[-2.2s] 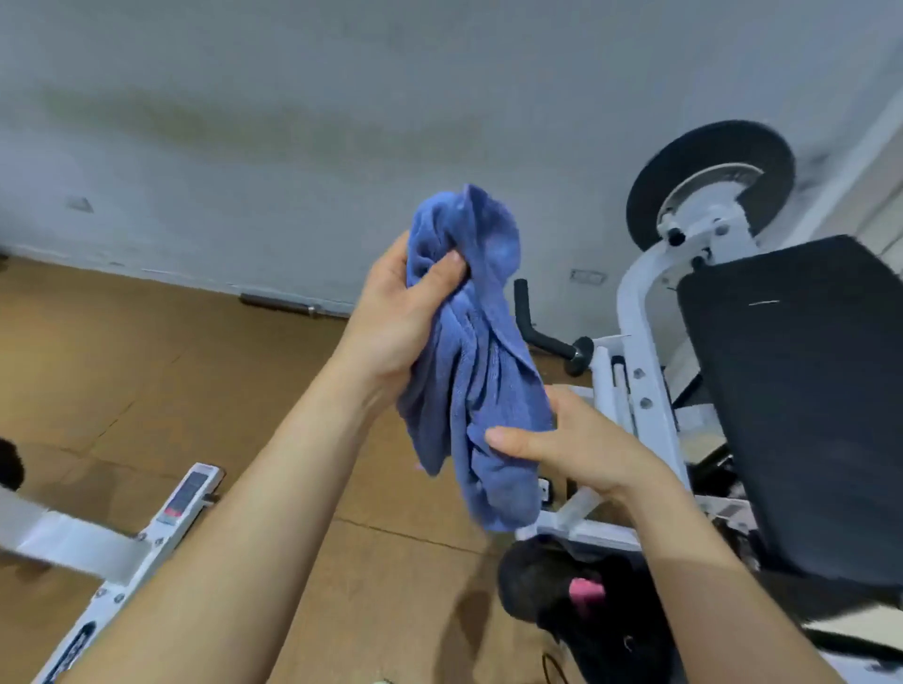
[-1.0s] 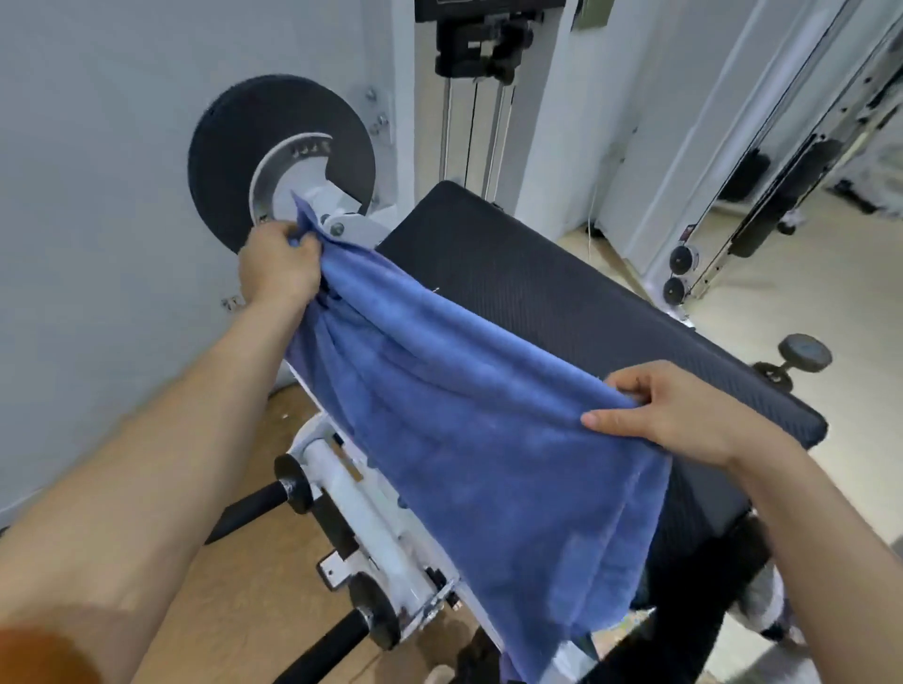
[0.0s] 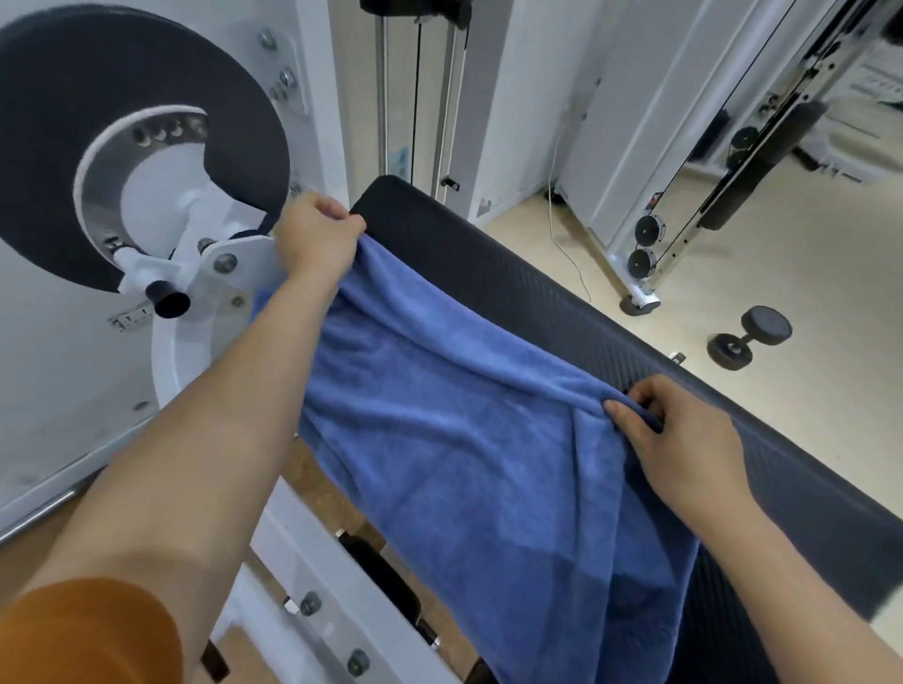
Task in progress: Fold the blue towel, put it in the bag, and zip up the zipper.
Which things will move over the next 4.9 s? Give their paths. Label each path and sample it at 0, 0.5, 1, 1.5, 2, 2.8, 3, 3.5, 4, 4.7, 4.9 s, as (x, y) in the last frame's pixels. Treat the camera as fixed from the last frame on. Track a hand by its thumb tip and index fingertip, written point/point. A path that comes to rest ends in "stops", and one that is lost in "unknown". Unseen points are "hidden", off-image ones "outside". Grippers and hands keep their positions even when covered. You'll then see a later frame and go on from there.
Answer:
blue towel: (487, 458) (470, 422) (529, 465) (511, 461) (549, 482) (487, 467) (442, 429) (444, 421) (629, 576) (631, 584) (595, 573)
left hand: (355, 221)/(354, 215) (592, 546)/(613, 548) (727, 580)/(734, 562) outside/(726, 627) outside/(820, 636) (476, 473)/(488, 508) (387, 423)/(362, 406) (547, 533)/(552, 512) (620, 498)/(592, 454) (611, 459)/(622, 427) (489, 368)/(497, 349)
right hand: (613, 398)/(630, 415) (685, 518)/(685, 478) (749, 394)/(763, 426) (748, 537)/(779, 528) (815, 492)/(855, 497) (662, 413)/(632, 386) (589, 430)/(575, 357) (649, 437)/(630, 411) (843, 513)/(812, 481) (780, 506)/(778, 498) (707, 485)/(737, 476)

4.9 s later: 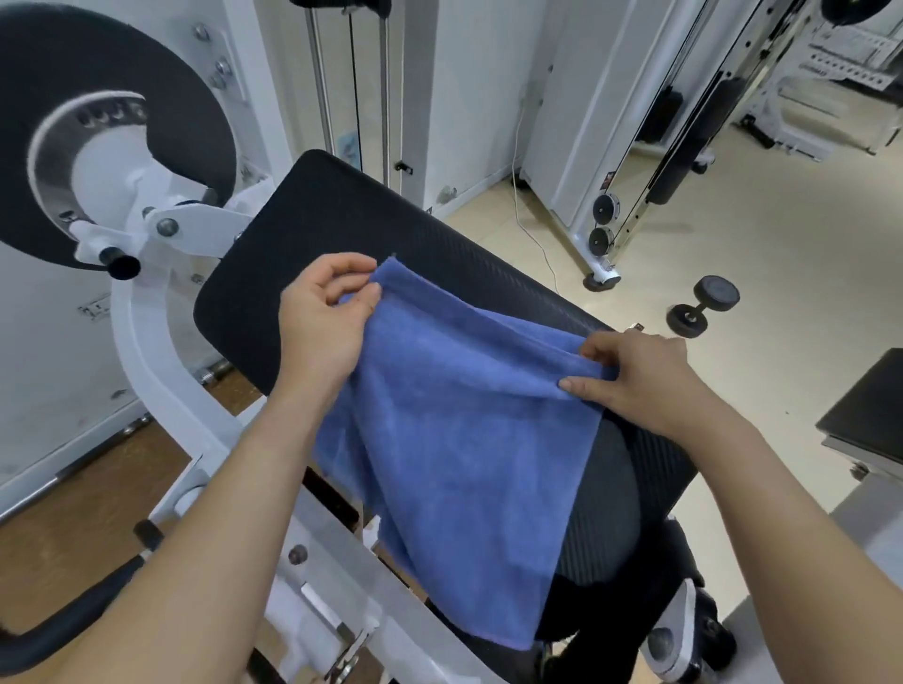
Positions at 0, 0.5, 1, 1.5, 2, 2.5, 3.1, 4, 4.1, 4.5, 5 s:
blue towel: (466, 444) (450, 435) (443, 432) (435, 423) (469, 253) (481, 416) (452, 438) (431, 477) (431, 471) (398, 368) (509, 352)
left hand: (377, 289)/(375, 269) (364, 288)/(364, 296) (358, 292)/(358, 280) (294, 289)/(293, 263) (166, 102)/(167, 55) (198, 182)/(218, 147) (322, 326)/(343, 312) (436, 328)/(436, 297) (448, 319)/(437, 326) (526, 152)/(456, 162) (315, 290)/(342, 315)
right hand: (560, 377)/(583, 369) (558, 332)/(567, 342) (562, 357)/(570, 349) (562, 341)/(570, 330) (697, 150)/(693, 140) (739, 100)/(719, 112) (527, 282)/(526, 291) (441, 362)/(417, 320) (457, 360)/(455, 309) (448, 438)/(458, 431) (634, 307)/(648, 263)

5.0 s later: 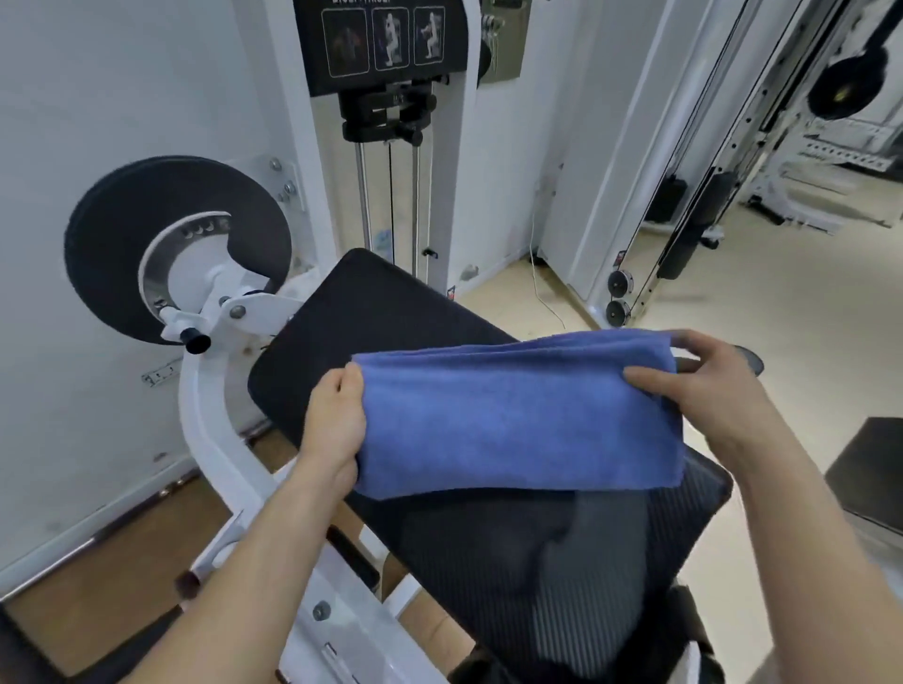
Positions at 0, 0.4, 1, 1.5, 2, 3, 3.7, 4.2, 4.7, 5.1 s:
blue towel: (515, 416) (455, 451) (437, 455) (479, 430) (486, 433) (480, 492) (479, 468) (470, 511) outside outside
left hand: (355, 363)/(375, 383) (384, 471)/(383, 453) (358, 477)/(344, 434) (528, 422)/(507, 369) (442, 486)/(466, 460) (423, 560)/(444, 508) (446, 455)/(421, 431) (444, 519)/(445, 488) (440, 578)/(451, 576) outside
right hand: (619, 378)/(630, 342) (464, 458)/(462, 419) (476, 445)/(466, 409) (526, 404)/(520, 396) (536, 414)/(547, 403) (496, 576)/(486, 529) (515, 474)/(534, 434) (506, 549)/(512, 515) (488, 669)/outside outside

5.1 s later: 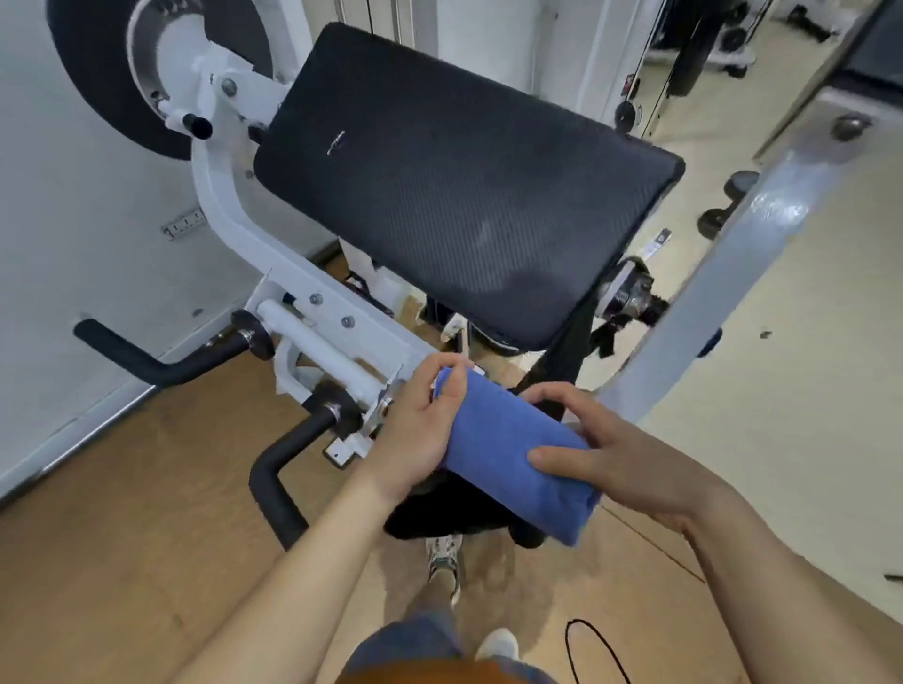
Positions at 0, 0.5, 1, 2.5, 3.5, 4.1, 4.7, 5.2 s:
blue towel: (511, 454) (553, 514) (498, 506) (481, 589) hidden hidden hidden hidden
black canvas backpack: (459, 505) (467, 495) (471, 490) (496, 600) (513, 597) (554, 570) (524, 553) (478, 512)
left hand: (466, 364)/(476, 368) (413, 531)/(409, 527) (433, 502)/(424, 482) (436, 631)/(442, 504) (483, 540)/(477, 548) (502, 627)/outside (427, 582)/(422, 630) (327, 683)/outside
right hand: (522, 455)/(514, 408) (584, 554)/(562, 512) (527, 541)/(505, 502) (498, 593)/(479, 557) (547, 571)/(557, 620) (545, 607)/(467, 658) (432, 554)/(359, 566) (464, 521)/(452, 541)

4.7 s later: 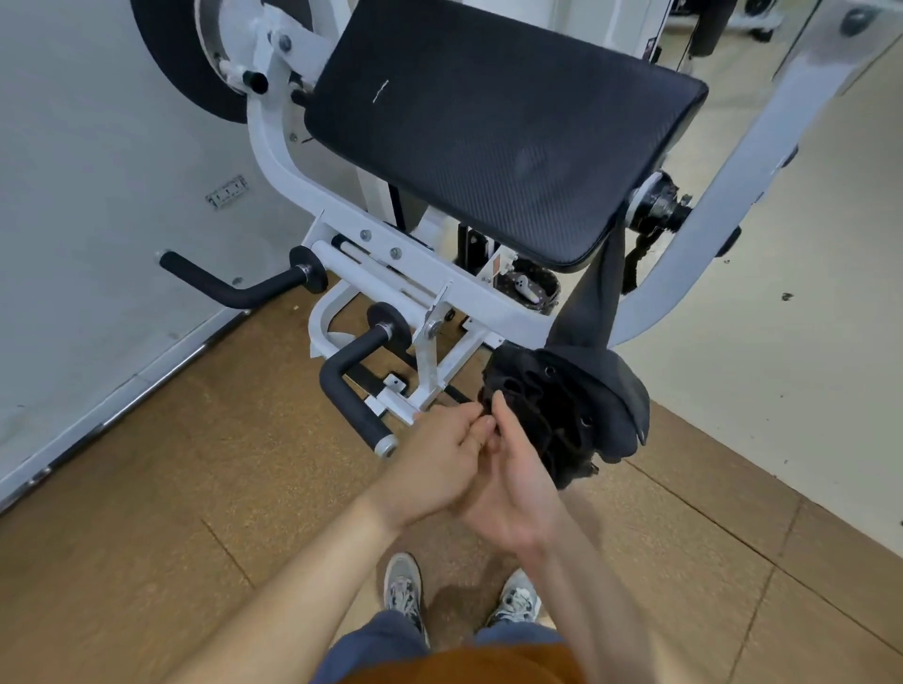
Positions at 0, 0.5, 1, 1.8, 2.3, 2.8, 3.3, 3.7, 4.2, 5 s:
black canvas backpack: (564, 412) (503, 395) (481, 378) (530, 385) (525, 410) (551, 375) (425, 343) (436, 348) (470, 341) (452, 333)
left hand: (488, 416)/(486, 450) (408, 499)/(389, 528) (438, 416)/(424, 447) (491, 357)/(487, 389) (436, 444)/(460, 464) (481, 314)/(466, 263) (457, 337)/(500, 318) (444, 320)/(468, 289) (522, 347)/(549, 326) (616, 398)/(636, 350)
right hand: (491, 399)/(430, 411) (505, 416)/(498, 423) (488, 381)/(467, 400) (510, 416)/(522, 442) (572, 365)/(566, 370) (654, 339)/(618, 347) (506, 404)/(506, 415) (591, 429)/(554, 436) (657, 422)/(690, 392) (574, 342)/(587, 306)

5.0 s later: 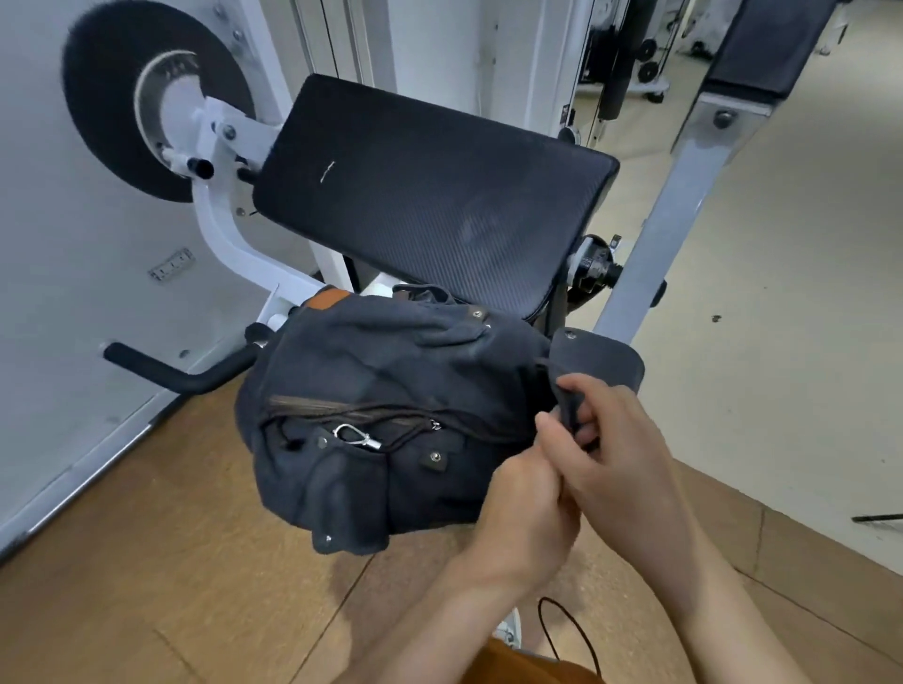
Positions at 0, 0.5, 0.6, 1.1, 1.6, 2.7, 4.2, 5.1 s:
black canvas backpack: (423, 416) (424, 408) (426, 405) (416, 405) (415, 403) (440, 388) (436, 393) (439, 402)
left hand: (585, 463)/(595, 414) (447, 447)/(423, 444) (449, 455)/(431, 450) (438, 467)/(429, 461) (463, 452)/(437, 441) (515, 330)/(544, 319) (493, 335)/(477, 330) (468, 309)/(474, 309)
right hand: (539, 416)/(547, 379) (488, 457)/(452, 433) (474, 442)/(441, 435) (441, 453)/(435, 451) (463, 438)/(436, 435) (563, 438)/(553, 425) (499, 337)/(494, 332) (476, 317)/(479, 310)

